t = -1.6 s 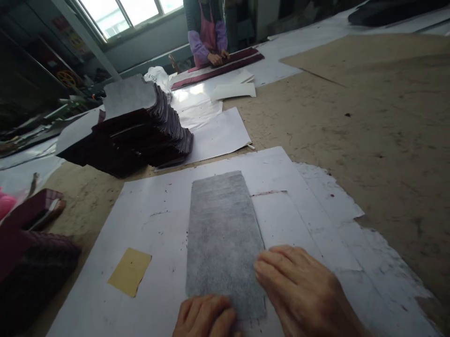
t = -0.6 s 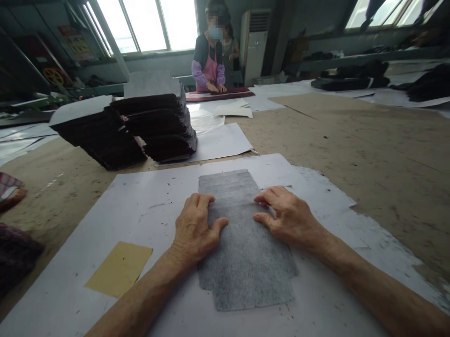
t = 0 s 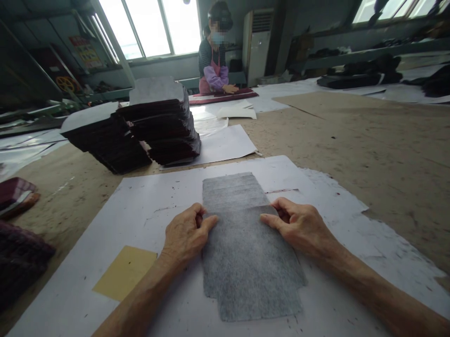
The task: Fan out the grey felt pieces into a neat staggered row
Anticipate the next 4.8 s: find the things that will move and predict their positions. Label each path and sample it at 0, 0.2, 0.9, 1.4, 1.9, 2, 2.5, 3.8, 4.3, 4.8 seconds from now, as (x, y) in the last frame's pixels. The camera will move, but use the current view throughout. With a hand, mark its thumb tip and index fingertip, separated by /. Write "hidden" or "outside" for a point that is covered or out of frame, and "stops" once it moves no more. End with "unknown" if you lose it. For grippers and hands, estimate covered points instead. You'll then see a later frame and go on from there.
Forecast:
fanned bunch of grey felt pieces: (246, 243) (246, 245) (248, 250) (250, 251) (251, 252) (250, 252) (242, 251) (246, 250) (244, 252) (247, 250)
left hand: (214, 216)/(207, 220) (209, 216)/(204, 227) (210, 219)/(205, 230) (210, 219)/(205, 230) (210, 220)/(206, 230) (210, 220)/(206, 231) (210, 222)/(203, 232) (212, 223)/(207, 220) (213, 222)/(201, 228) (211, 219)/(199, 228)
right hand: (265, 214)/(273, 218) (269, 212)/(283, 223) (265, 220)/(286, 232) (270, 218)/(290, 232) (272, 220)/(290, 231) (273, 220)/(289, 232) (275, 221)/(288, 233) (272, 221)/(266, 208) (273, 221)/(270, 210) (271, 212)/(288, 226)

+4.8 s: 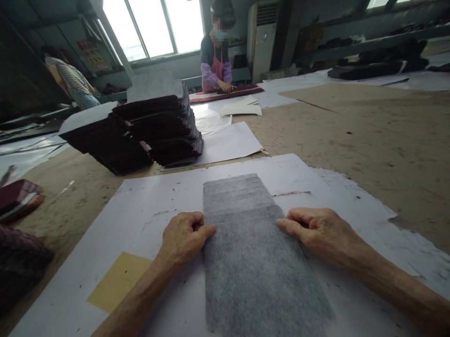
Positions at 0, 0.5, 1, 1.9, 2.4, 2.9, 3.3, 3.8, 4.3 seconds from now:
left hand: (213, 225)/(199, 236) (213, 226)/(200, 237) (214, 228)/(201, 238) (213, 230)/(200, 239) (212, 231)/(202, 232) (212, 230)/(217, 212) (213, 229)/(210, 226) (214, 229)/(202, 237) (214, 229)/(202, 237)
right hand: (279, 218)/(299, 236) (279, 221)/(302, 236) (281, 225)/(301, 237) (283, 226)/(302, 238) (282, 225)/(283, 217) (281, 225)/(264, 205) (282, 227)/(281, 220) (285, 225)/(294, 234) (281, 223)/(296, 235)

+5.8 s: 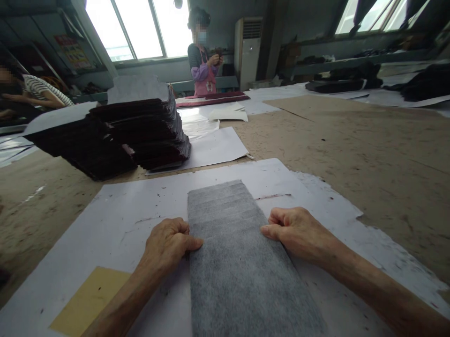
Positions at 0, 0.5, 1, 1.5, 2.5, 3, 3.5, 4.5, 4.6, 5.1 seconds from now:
fanned bunch of grey felt pieces: (238, 260) (240, 263) (237, 262) (238, 250) (231, 237) (235, 235) (233, 238) (234, 249) (235, 250) (426, 307)
left hand: (197, 237)/(185, 245) (197, 237)/(185, 245) (198, 236)/(204, 212) (252, 299)/(247, 234) (252, 292)/(247, 228) (219, 243)/(215, 207) (197, 201)/(187, 195) (198, 221)/(191, 227) (196, 225)/(187, 231) unknown
right hand: (267, 227)/(281, 234) (266, 225)/(280, 233) (268, 228)/(253, 211) (273, 237)/(242, 222) (229, 245)/(220, 212) (251, 196)/(252, 189) (247, 193)/(246, 190) (246, 204)/(253, 206) (246, 202)/(252, 206) unknown

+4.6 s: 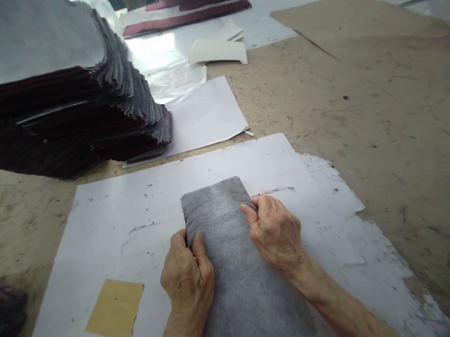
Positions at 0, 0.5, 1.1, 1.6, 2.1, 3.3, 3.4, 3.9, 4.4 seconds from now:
fanned bunch of grey felt pieces: (236, 260) (399, 310) outside outside outside outside outside outside outside

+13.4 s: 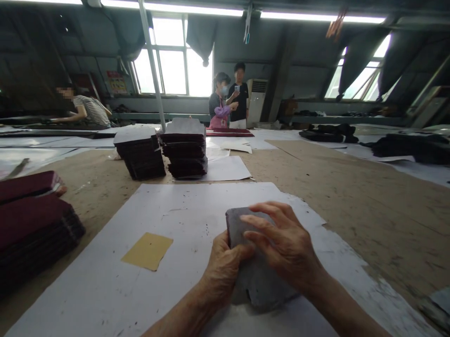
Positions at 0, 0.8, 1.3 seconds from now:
squared stack of grey felt pieces: (259, 259) (262, 256) (275, 264)
left hand: (256, 248)/(256, 234) (253, 247)/(249, 235) (260, 256)/(253, 243)
right hand: (254, 229)/(247, 218) (324, 231)/(333, 270) (299, 247)/(287, 236)

